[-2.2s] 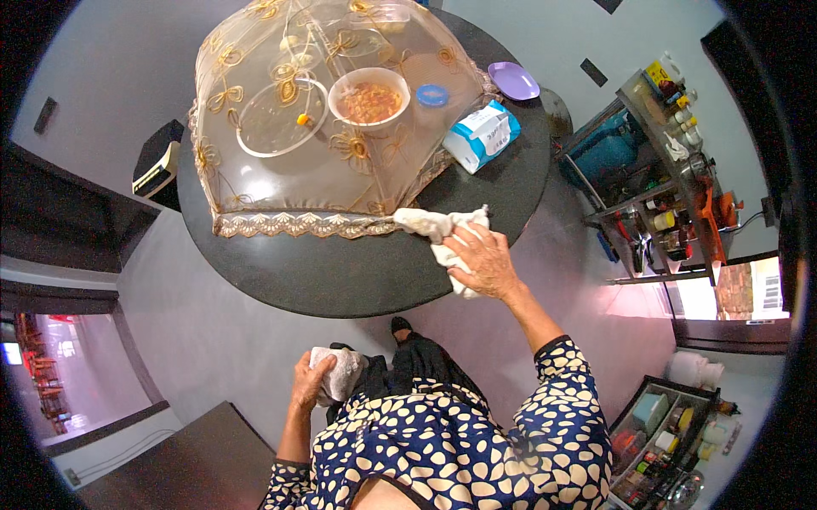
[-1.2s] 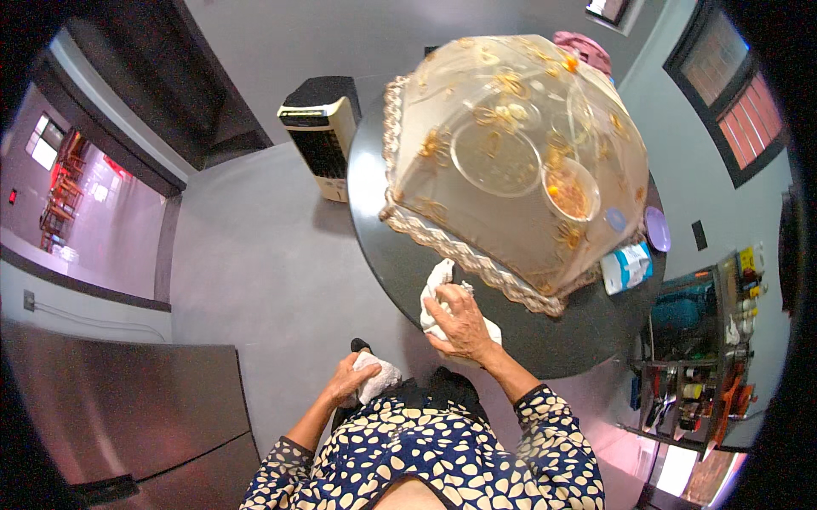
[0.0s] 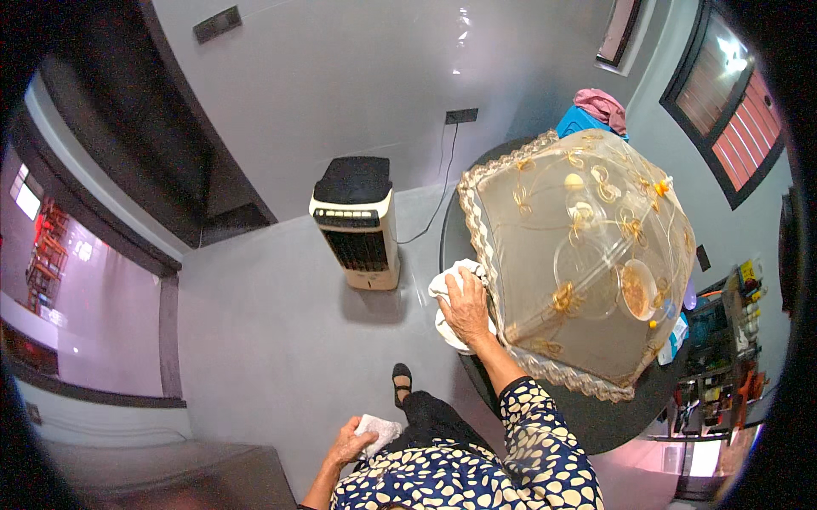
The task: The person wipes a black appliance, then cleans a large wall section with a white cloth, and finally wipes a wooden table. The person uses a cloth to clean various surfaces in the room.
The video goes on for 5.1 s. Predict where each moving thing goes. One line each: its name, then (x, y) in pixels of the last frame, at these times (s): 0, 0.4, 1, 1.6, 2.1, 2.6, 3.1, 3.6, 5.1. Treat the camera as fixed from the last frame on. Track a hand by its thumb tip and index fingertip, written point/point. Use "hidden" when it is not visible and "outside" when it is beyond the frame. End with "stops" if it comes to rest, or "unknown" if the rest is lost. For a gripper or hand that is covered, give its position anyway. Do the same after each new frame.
white cleaning cloth: (457, 301) (444, 229) (445, 248) (476, 356) (456, 276) (508, 396) (515, 492) (421, 360) (389, 172)
folded greyish-white cloth: (378, 433) (359, 389) (338, 340) (328, 321) (335, 337) (439, 399) (542, 409) (535, 398) (535, 398)
black and cream air cooler: (355, 219) (355, 219) (355, 219) (355, 219) (355, 219) (355, 219) (355, 219) (355, 219) (358, 203)
left hand: (378, 434)/(371, 425) (357, 385)/(351, 379) (330, 341)/(324, 330) (322, 316)/(322, 306) (326, 337)/(328, 322) (437, 393)/(443, 377) (545, 398)/(558, 369) (420, 364)/(429, 339) (342, 218)/(318, 203)
right hand: (443, 300)/(451, 276) (435, 225)/(442, 204) (437, 255)/(447, 235) (463, 369)/(480, 355) (438, 286)/(447, 269) (506, 405)/(519, 389) (518, 485)/(536, 480) (424, 379)/(440, 342) (383, 176)/(387, 162)

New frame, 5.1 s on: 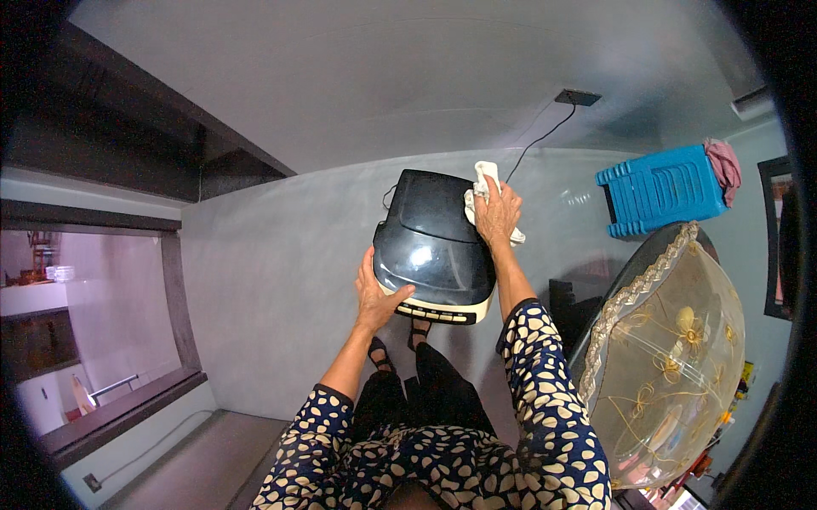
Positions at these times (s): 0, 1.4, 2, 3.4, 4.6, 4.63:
white cleaning cloth: (486, 198) (416, 221) (390, 218) (470, 296) (542, 339) (542, 340)
black and cream air cooler: (434, 249) (442, 245) (440, 245) (438, 249) (486, 289) (488, 292)
left hand: (412, 290)/(371, 248) (421, 302)/(364, 248) (415, 305)/(366, 249) (386, 254)/(369, 235) (455, 311)/(430, 290) (457, 312)/(431, 290)
right hand: (476, 202)/(486, 177) (409, 243)/(403, 217) (373, 228)/(368, 213) (464, 317)/(472, 288) (541, 337)/(539, 330) (541, 337)/(539, 331)

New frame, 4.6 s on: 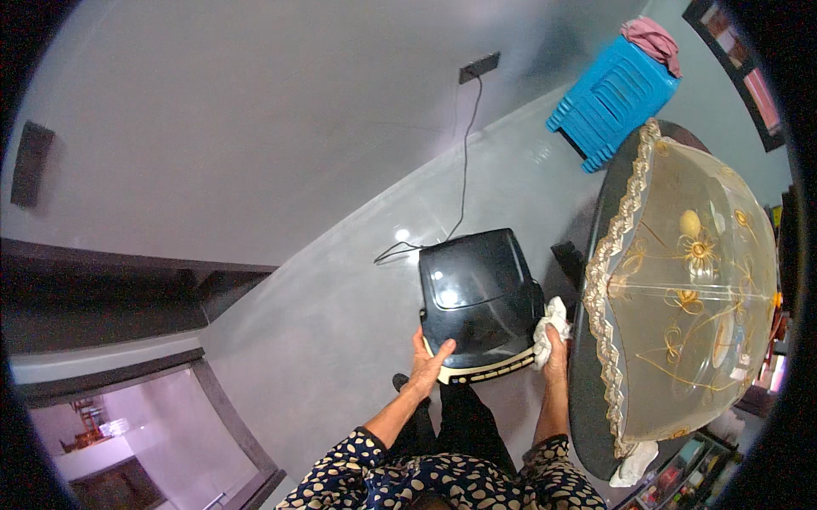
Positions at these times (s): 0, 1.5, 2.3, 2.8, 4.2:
white cleaning cloth: (551, 326) (124, 148) (108, 36) (90, 38) hidden
black and cream air cooler: (479, 306) (488, 250) stops
left hand: (452, 341)/(426, 328) (134, 279)/(129, 269) (87, 186)/(63, 194) stops
right hand: (549, 325)/(545, 318) (116, 133)/(128, 107) (95, 79)/(92, 50) (87, 77)/(74, 57) unknown

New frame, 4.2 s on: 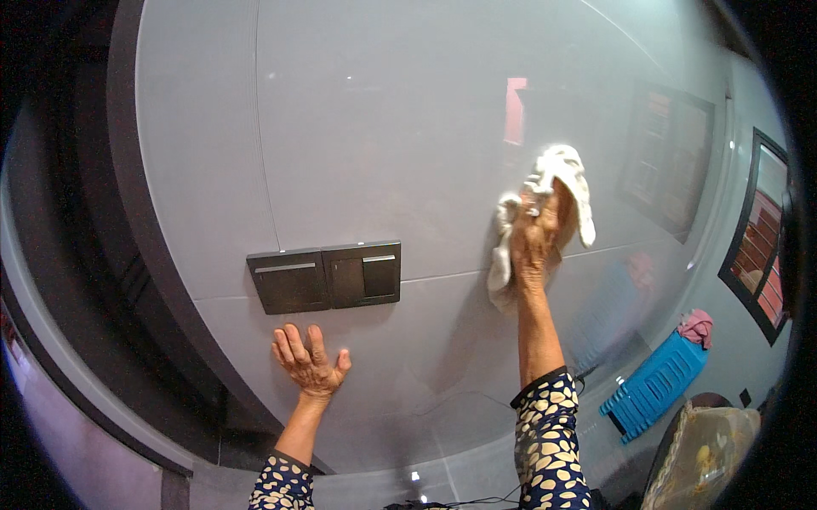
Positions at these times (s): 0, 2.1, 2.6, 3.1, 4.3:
white cleaning cloth: (546, 198) (495, 52) (373, 146) (354, 56) (338, 241)
left hand: (343, 351)/(311, 327) (264, 336)/(219, 301) (321, 270)/(276, 231) (345, 285)/(296, 242) (272, 272)/(254, 234)
right hand: (526, 195)/(543, 180) (451, 63)/(449, 35) (349, 201)/(322, 162) (314, 142)/(303, 89) (312, 279)/(296, 244)

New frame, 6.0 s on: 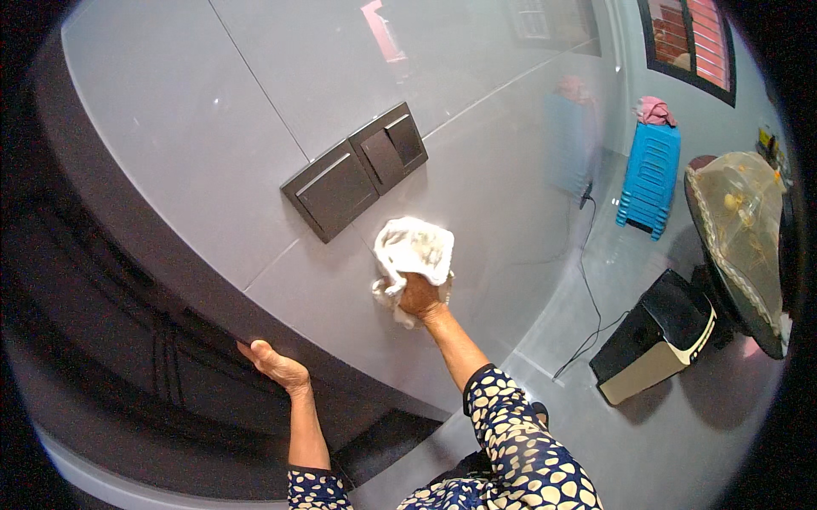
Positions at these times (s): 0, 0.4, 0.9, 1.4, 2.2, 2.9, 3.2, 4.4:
white cleaning cloth: (412, 258) (478, 231) (389, 300) (417, 249) (479, 122) (530, 78) (507, 54) (423, 12)
left hand: (252, 344)/(241, 332) (249, 349)/(241, 336) (253, 339)/(242, 336) (253, 357)/(269, 361) (251, 361)/(231, 353) (254, 366)/(238, 379) (257, 362)/(240, 368) (408, 265)/(362, 270)
right hand: (391, 284)/(387, 261) (472, 218)/(481, 211) (345, 334)/(365, 297) (394, 271)/(389, 247) (460, 151)/(463, 125) (528, 66)/(534, 60) (501, 56)/(500, 56) (412, 45)/(397, 24)

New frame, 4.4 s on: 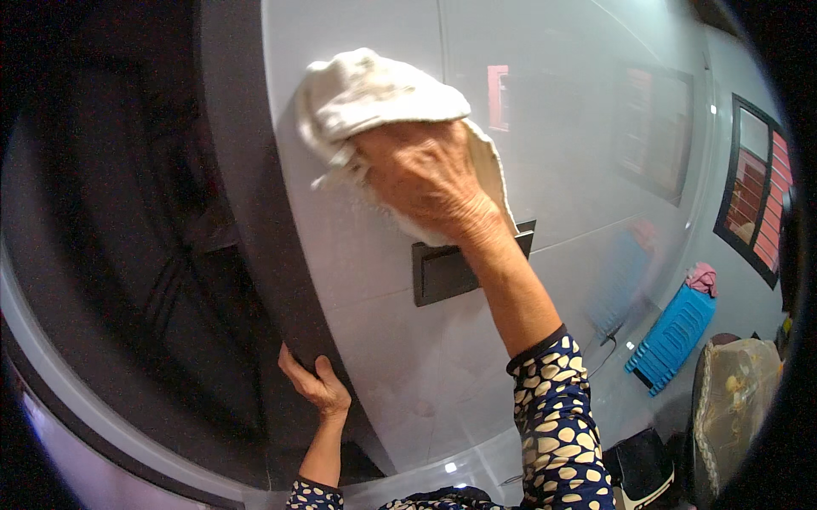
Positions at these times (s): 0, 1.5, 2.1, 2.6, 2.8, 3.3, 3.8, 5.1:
white cleaning cloth: (389, 112) (500, 175) (506, 185) (535, 230) (532, 232) (441, 226) (545, 169) (409, 281)
left hand: (320, 359)/(286, 342) (186, 322)/(158, 316) (381, 357)/(357, 327) (340, 360)/(316, 335) (343, 351)/(324, 324) (360, 339)/(350, 316) (331, 353)/(320, 333) (334, 333)/(329, 310)
right hand: (366, 151)/(354, 124) (481, 202)/(484, 178) (496, 201)/(496, 168) (534, 219)/(546, 206) (534, 215)/(543, 207) (420, 252)/(412, 228) (530, 171)/(537, 164) (381, 300)/(390, 271)

